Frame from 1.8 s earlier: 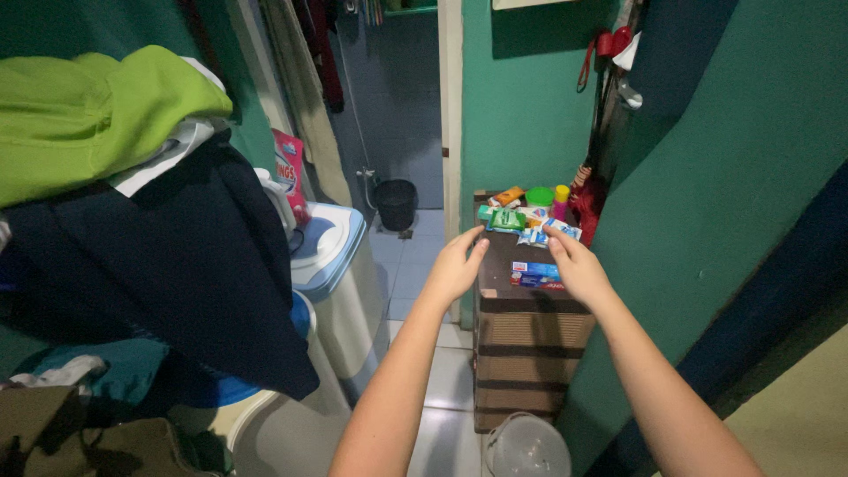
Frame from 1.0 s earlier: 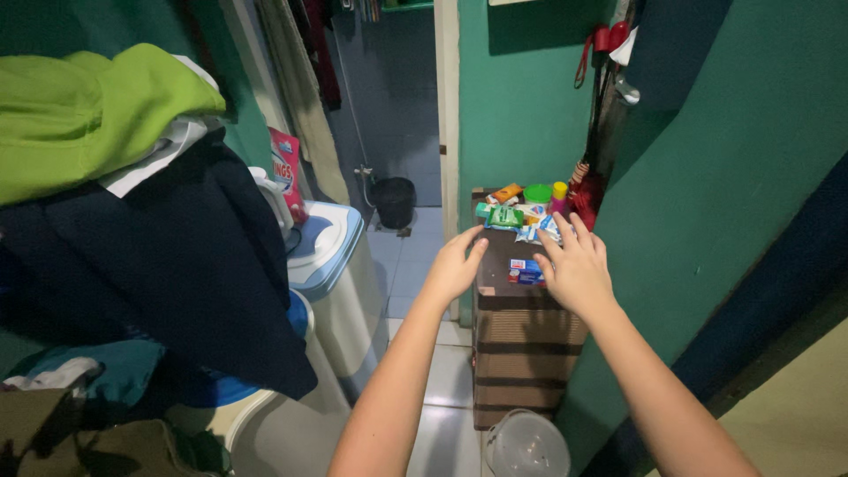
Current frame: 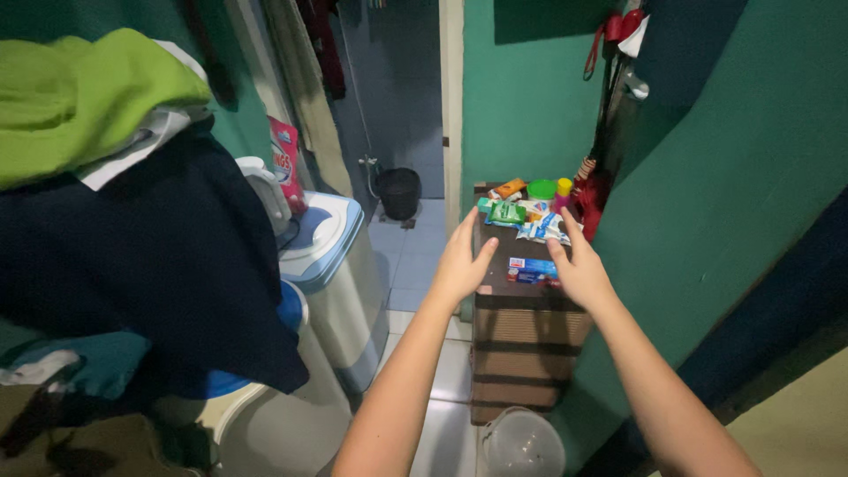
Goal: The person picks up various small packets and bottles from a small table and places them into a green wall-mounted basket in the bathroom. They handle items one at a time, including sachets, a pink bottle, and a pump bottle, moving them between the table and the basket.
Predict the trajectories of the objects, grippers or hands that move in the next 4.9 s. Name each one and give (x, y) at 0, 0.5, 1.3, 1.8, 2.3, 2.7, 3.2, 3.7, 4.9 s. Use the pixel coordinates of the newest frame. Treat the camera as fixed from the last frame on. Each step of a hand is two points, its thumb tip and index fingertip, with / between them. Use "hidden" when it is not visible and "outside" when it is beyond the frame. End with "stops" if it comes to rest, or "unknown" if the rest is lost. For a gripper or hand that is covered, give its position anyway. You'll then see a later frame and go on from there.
white and blue Hygienix soap packet: (554, 224) (554, 224) (554, 224) (554, 224) (554, 224) (557, 233) (568, 234) (547, 193) (543, 192)
left hand: (495, 242)/(473, 208) (489, 249)/(469, 222) (498, 213)/(500, 195) (541, 188)/(548, 173) (558, 184)/(568, 176) (566, 189)/(578, 184) (563, 216)/(575, 216) (551, 196)/(555, 202) (551, 194)/(557, 200)
right hand: (550, 239)/(565, 207) (549, 243)/(558, 216) (539, 235)/(558, 222) (552, 199)/(563, 198) (567, 208)/(582, 204) (536, 244)/(551, 228) (582, 233)/(581, 238) (540, 230)/(556, 232) (542, 240)/(566, 257)

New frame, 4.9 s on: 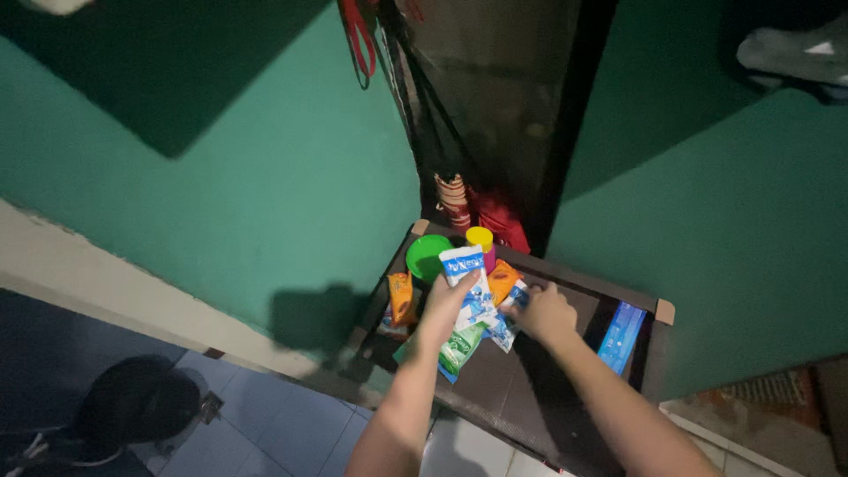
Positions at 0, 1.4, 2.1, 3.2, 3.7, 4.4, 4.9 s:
white and blue Hygienix soap packet: (468, 282) (451, 282) (352, 333) outside outside outside outside
left hand: (475, 273)/(477, 268) (432, 254)/(432, 250) (343, 330)/(331, 317) outside outside outside outside
right hand: (504, 312)/(533, 294) (489, 300)/(472, 306) (404, 313)/(383, 315) (14, 463)/outside outside outside outside

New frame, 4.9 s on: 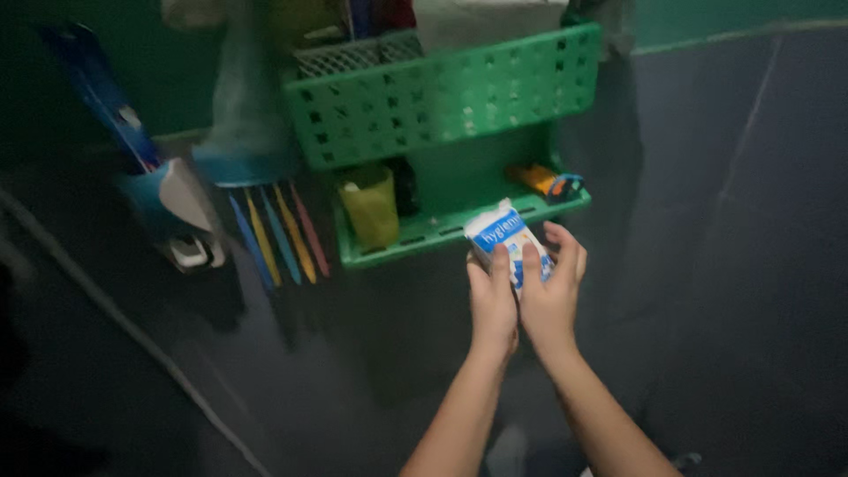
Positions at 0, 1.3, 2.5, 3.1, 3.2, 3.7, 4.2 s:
white and blue Hygienix soap packet: (507, 244) (457, 229) (436, 239) stops
white and blue Hygienix soap packet: hidden (420, 300) (423, 223) stops
white and blue Hygienix soap packet: hidden hidden (443, 304) (484, 230) (468, 201) (455, 204) (445, 209)
left hand: (496, 250)/(494, 239) (438, 302)/(432, 282) (421, 299)/(442, 289) (453, 299)/(483, 285) (465, 304)/(479, 290) (457, 252)/(443, 230) (451, 260)/(423, 231)
right hand: (533, 251)/(547, 232) (470, 210)/(479, 210) (461, 243)/(465, 229) (490, 256)/(493, 234) (466, 216)/(472, 197) (460, 195)/(473, 193) (461, 198)/(475, 191)

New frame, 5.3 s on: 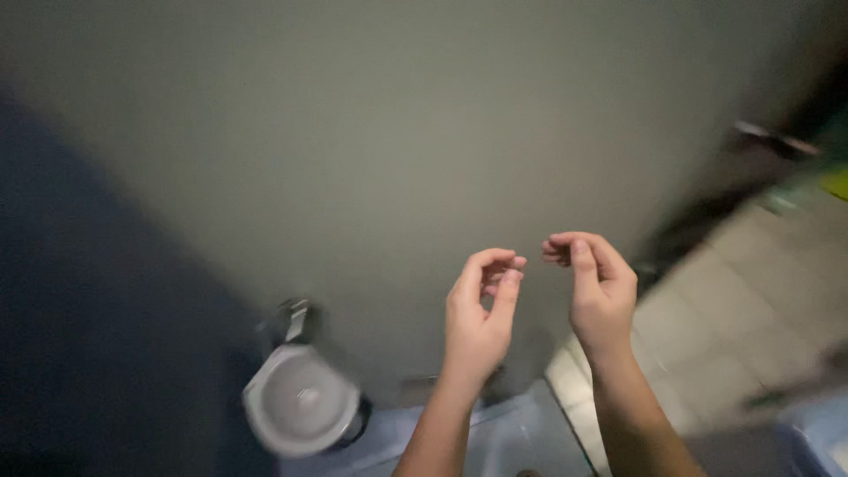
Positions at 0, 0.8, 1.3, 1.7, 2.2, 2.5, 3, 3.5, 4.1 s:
orange Silka soap packet: hidden (635, 122) (635, 122) (635, 122) (635, 122) (672, 81) (683, 70) (623, 115) (630, 95)
orange Silka soap packet: hidden (624, 157) (624, 157) (624, 157) (624, 157) (624, 157) (624, 157) (630, 97) (668, 68)
left hand: (512, 273)/(509, 257) (760, 204)/(757, 192) (717, 113)/(704, 110) (714, 83)/(701, 83) (685, 57)/(676, 58) (670, 56)/(659, 59) (655, 72)/(642, 76) (631, 91)/(616, 96) (641, 80)/(626, 84)
right hand: (579, 243)/(556, 242) (805, 198)/(789, 192) (742, 119)/(735, 116) (727, 88)/(719, 86) (680, 93)/(672, 83) (678, 96)/(658, 91) (674, 75)/(670, 68) (631, 121)/(617, 97) (668, 78)/(658, 65)

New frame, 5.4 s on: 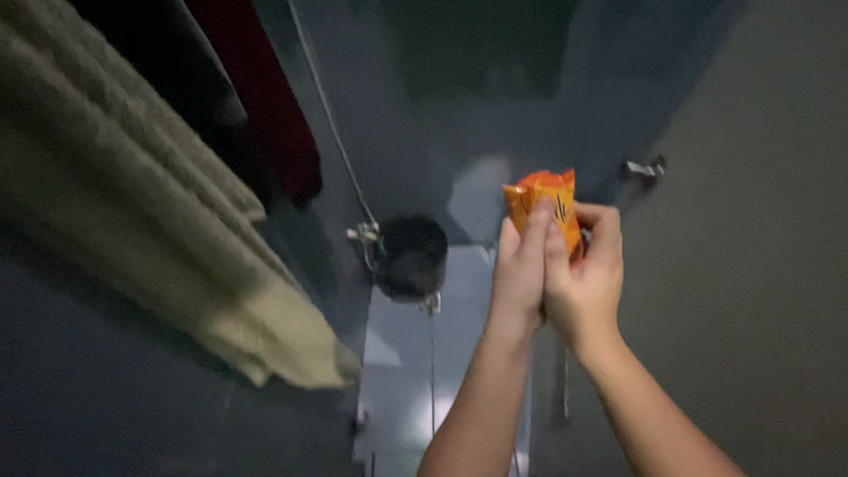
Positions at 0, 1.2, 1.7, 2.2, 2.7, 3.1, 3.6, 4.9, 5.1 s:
orange Silka soap packet: (519, 205) outside (534, 7) outside outside outside outside outside outside
orange Silka soap packet: (551, 215) outside outside outside stops
left hand: (540, 205)/(549, 201) outside outside outside outside outside outside outside outside
right hand: (551, 225)/(571, 213) (538, 7)/outside outside outside outside outside outside outside outside

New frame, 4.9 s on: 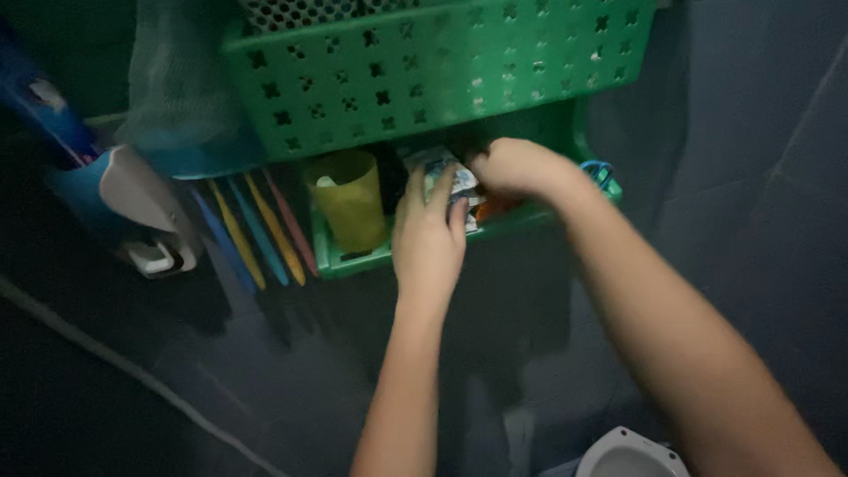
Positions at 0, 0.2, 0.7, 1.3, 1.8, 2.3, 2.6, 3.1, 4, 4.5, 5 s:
orange Silka soap packet: (494, 168) (487, 173) (487, 181) (497, 175) (494, 158) (490, 175) (498, 170) (499, 168) (470, 181) (467, 186) (471, 179)
left hand: (464, 200)/(450, 162) (471, 203)/(450, 166) (480, 232)/(471, 162) (481, 208)/(480, 157) (484, 171)/(498, 152) (482, 192)/(493, 149) (489, 175)/(498, 140) (482, 163)/(490, 134) (481, 193)/(450, 138) (467, 221)/(444, 151) (467, 212)/(452, 150)
right hand: (482, 184)/(491, 179) (496, 155)/(514, 157) (495, 144)/(506, 145) (514, 141)/(521, 158) (522, 132)/(519, 156) (506, 152)/(516, 160) (505, 158)/(510, 167) (502, 175)/(491, 161) (483, 161)/(476, 181) (470, 162)/(470, 170) (490, 156)/(477, 174)

